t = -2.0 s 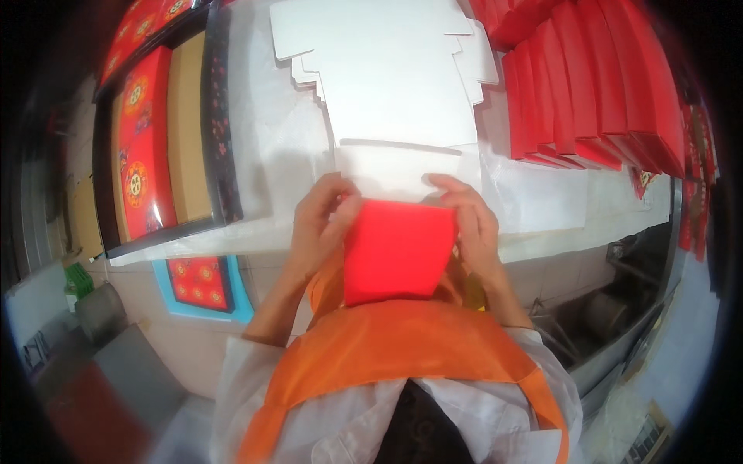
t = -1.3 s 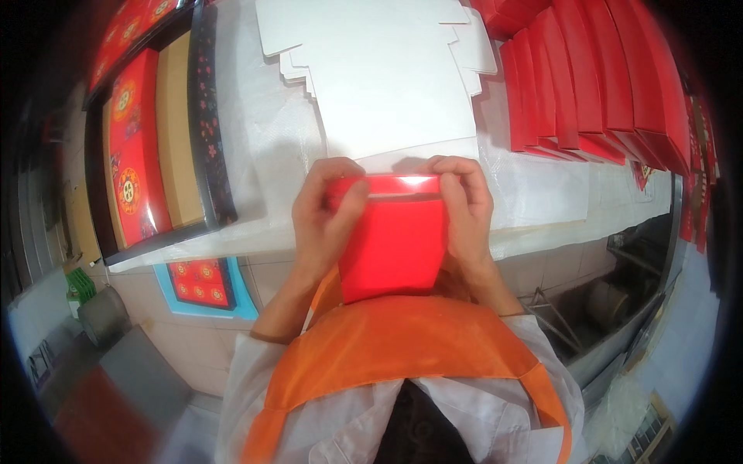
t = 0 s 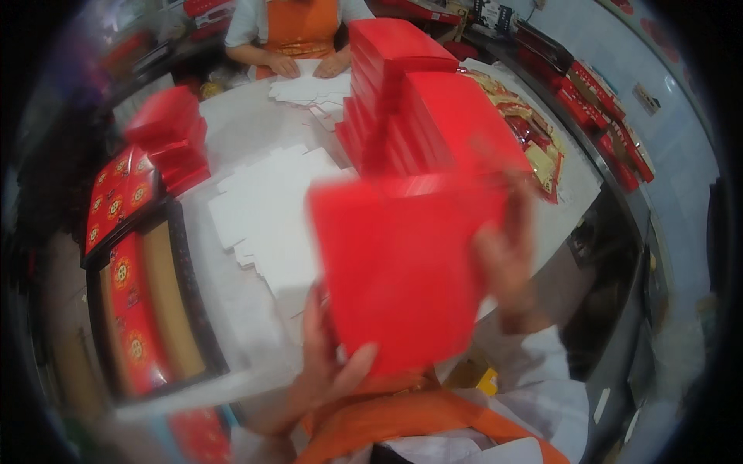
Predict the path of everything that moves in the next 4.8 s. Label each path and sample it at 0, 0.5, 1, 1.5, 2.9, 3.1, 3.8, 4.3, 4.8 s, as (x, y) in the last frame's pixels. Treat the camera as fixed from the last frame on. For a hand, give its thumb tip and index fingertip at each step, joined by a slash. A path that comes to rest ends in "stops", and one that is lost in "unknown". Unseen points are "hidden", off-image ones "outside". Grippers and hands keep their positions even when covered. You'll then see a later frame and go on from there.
folded red cardboard box: (404, 269) (492, 116) (498, 122) stops
bunch of flat red-and-white box blanks: (311, 93) (311, 93) (311, 93) (311, 93) (330, 88) (336, 90) (337, 89) (293, 60) (244, 12)
left hand: (373, 345)/(324, 276) (499, 162)/(448, 116) (449, 153)/(416, 122) (301, 199)/(304, 199) (310, 203)/(306, 198) (311, 206)/(307, 200) (314, 211)/(309, 201) (309, 205)/(308, 202) (230, 207)/(212, 194)
right hand: (470, 226)/(485, 158) (505, 70)/(494, 60) (546, 90)/(545, 74) (303, 143)/(304, 130) (318, 96)/(324, 90) (312, 100)/(321, 91) (294, 92)/(311, 87) (301, 41)/(304, 37) outside

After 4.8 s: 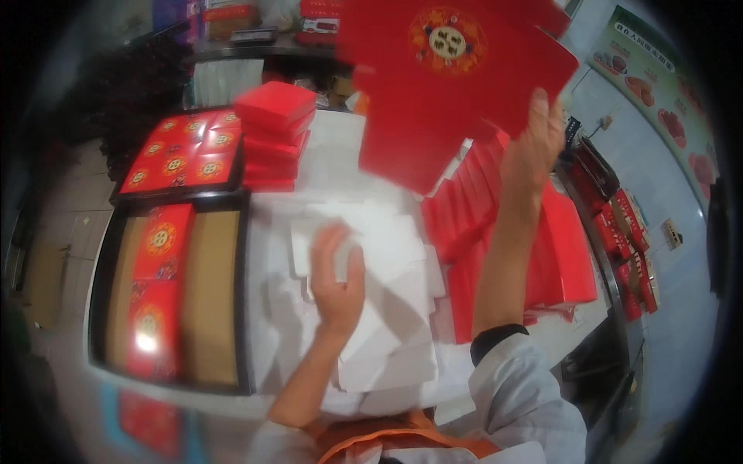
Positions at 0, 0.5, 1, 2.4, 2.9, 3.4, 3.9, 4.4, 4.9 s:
bunch of flat red-and-white box blanks: (447, 81) (431, 266) (384, 323) (383, 323) (379, 321) (386, 329) (375, 319) stops
left hand: (355, 250)/(344, 230) (311, 316)/(328, 282) (354, 366)/(365, 354) (371, 386)/(375, 379) (376, 380)/(371, 379) (326, 350)/(345, 333) (361, 356)/(367, 348) (376, 364)/(372, 357) (382, 360)/(381, 347)
right hand: (540, 89)/(531, 74) (525, 275)/(539, 255) (415, 379)/(408, 367) (396, 380)/(392, 370) (386, 376)/(389, 373) (423, 376)/(421, 371) (436, 355)/(435, 340) (404, 365)/(400, 349) (399, 359)/(396, 345)

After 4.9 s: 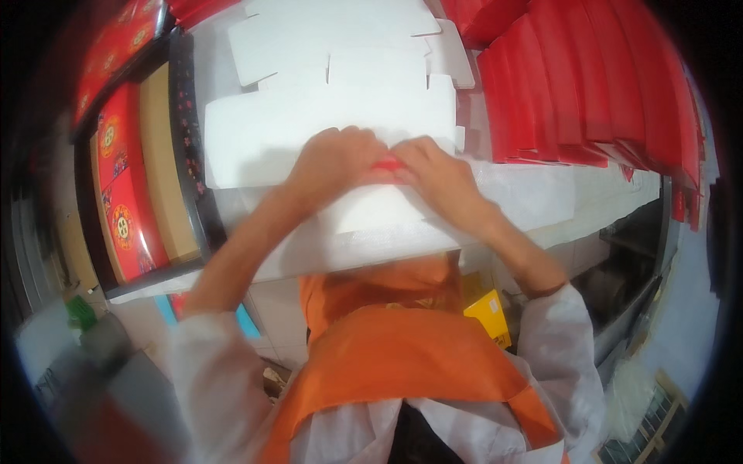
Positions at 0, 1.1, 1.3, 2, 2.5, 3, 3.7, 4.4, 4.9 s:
bunch of flat red-and-white box blanks: (348, 118) (340, 125) (334, 123) (332, 129) (328, 133) (338, 129) (314, 158) (352, 128) (351, 127)
left hand: (377, 183)/(374, 164) (381, 193)/(374, 191) (381, 192)/(378, 189) (372, 188)/(364, 138) (322, 210)/(309, 171) (320, 167)/(317, 150) (203, 213)/(196, 182) (342, 221)/(353, 207) (350, 230)/(349, 219)
right hand: (402, 181)/(395, 160) (384, 159)/(373, 119) (386, 144)/(369, 107) (376, 135)/(366, 109) (383, 194)/(375, 182) (396, 200)/(385, 186) (449, 165)/(444, 162) (399, 228)/(393, 214) (396, 220)/(394, 210)

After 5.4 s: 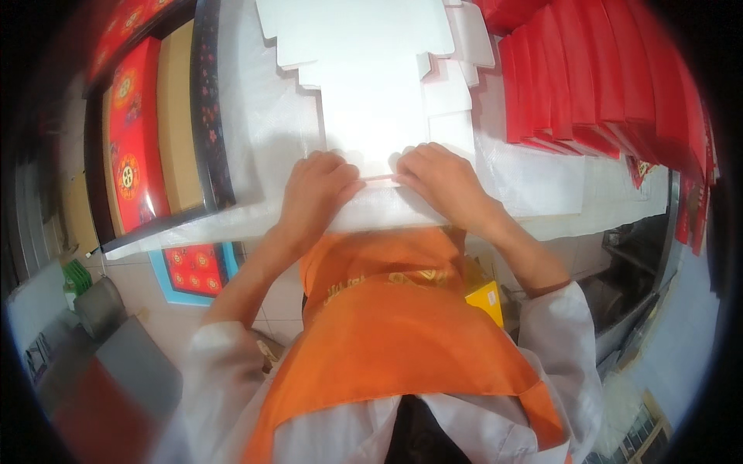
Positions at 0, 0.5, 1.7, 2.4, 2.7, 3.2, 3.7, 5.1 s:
bunch of flat red-and-white box blanks: (371, 84) (371, 91) (377, 119) (380, 129) (380, 135) (372, 108) (374, 137) (353, 104)
left hand: (354, 182)/(348, 178) (347, 186)/(338, 185) (330, 139)/(340, 120) (338, 159)/(344, 143) (345, 185)/(357, 172) (359, 156)/(344, 131) (289, 156)/(298, 133) (318, 179)/(329, 154)
right hand: (403, 174)/(410, 168) (423, 177)/(431, 173) (434, 140)/(418, 124) (427, 146)/(413, 135) (432, 172)/(420, 161) (412, 145)/(417, 120) (449, 182)/(431, 166) (394, 141)/(397, 132)

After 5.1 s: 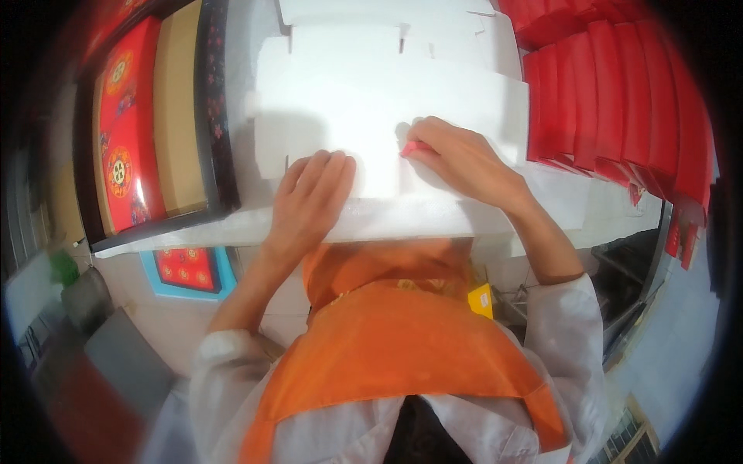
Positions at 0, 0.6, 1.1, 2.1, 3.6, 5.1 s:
bunch of flat red-and-white box blanks: (377, 110) (394, 89) (394, 99) (389, 94) (366, 78) (400, 121)
left hand: (333, 188)/(348, 163) (362, 132)/(366, 116) (343, 152)/(362, 129) (362, 161)/(355, 158) (262, 121)/(271, 109) (253, 141)/(236, 116)
right hand: (418, 153)/(421, 144) (402, 135)/(399, 111) (405, 152)/(400, 132) (369, 130)/(365, 105) (462, 74)/(470, 51) (515, 134)/(531, 108)

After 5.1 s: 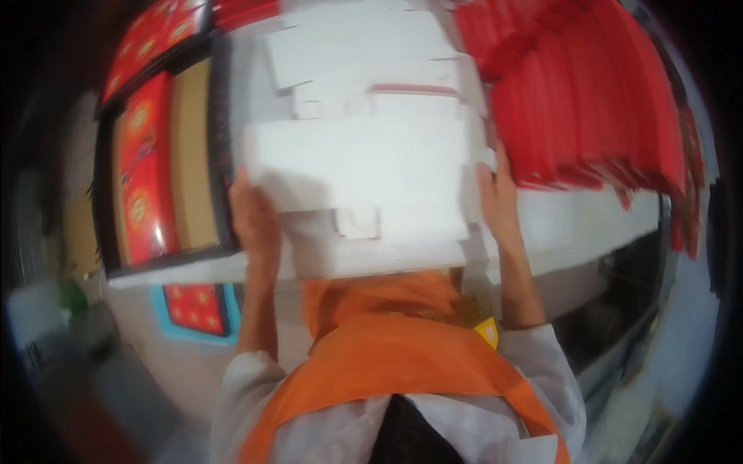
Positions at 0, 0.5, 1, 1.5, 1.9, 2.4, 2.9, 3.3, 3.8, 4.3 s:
bunch of flat red-and-white box blanks: (377, 165) (368, 168) (360, 163) (378, 175) (380, 148) stops
flat red-and-white box blank: hidden hidden hidden hidden (389, 198) (374, 232) (374, 240) (376, 239) (340, 252) (310, 111)
left hand: (258, 187)/(244, 164) (266, 183)/(258, 167) (213, 183)/(204, 167) (217, 201)/(223, 186) (350, 237)/(321, 154) (371, 203)/(362, 192) (373, 214)/(363, 207) (373, 214)/(365, 208) (285, 342)/(277, 328) (206, 83)/(216, 62)
right hand: (485, 164)/(498, 138) (481, 169)/(494, 147) (480, 166)/(491, 142) (490, 162)/(496, 141) (460, 157)/(453, 132) (416, 191)/(397, 183) (413, 208)/(397, 193) (420, 202)/(400, 189) (427, 213)/(413, 192) (445, 184)/(435, 188)

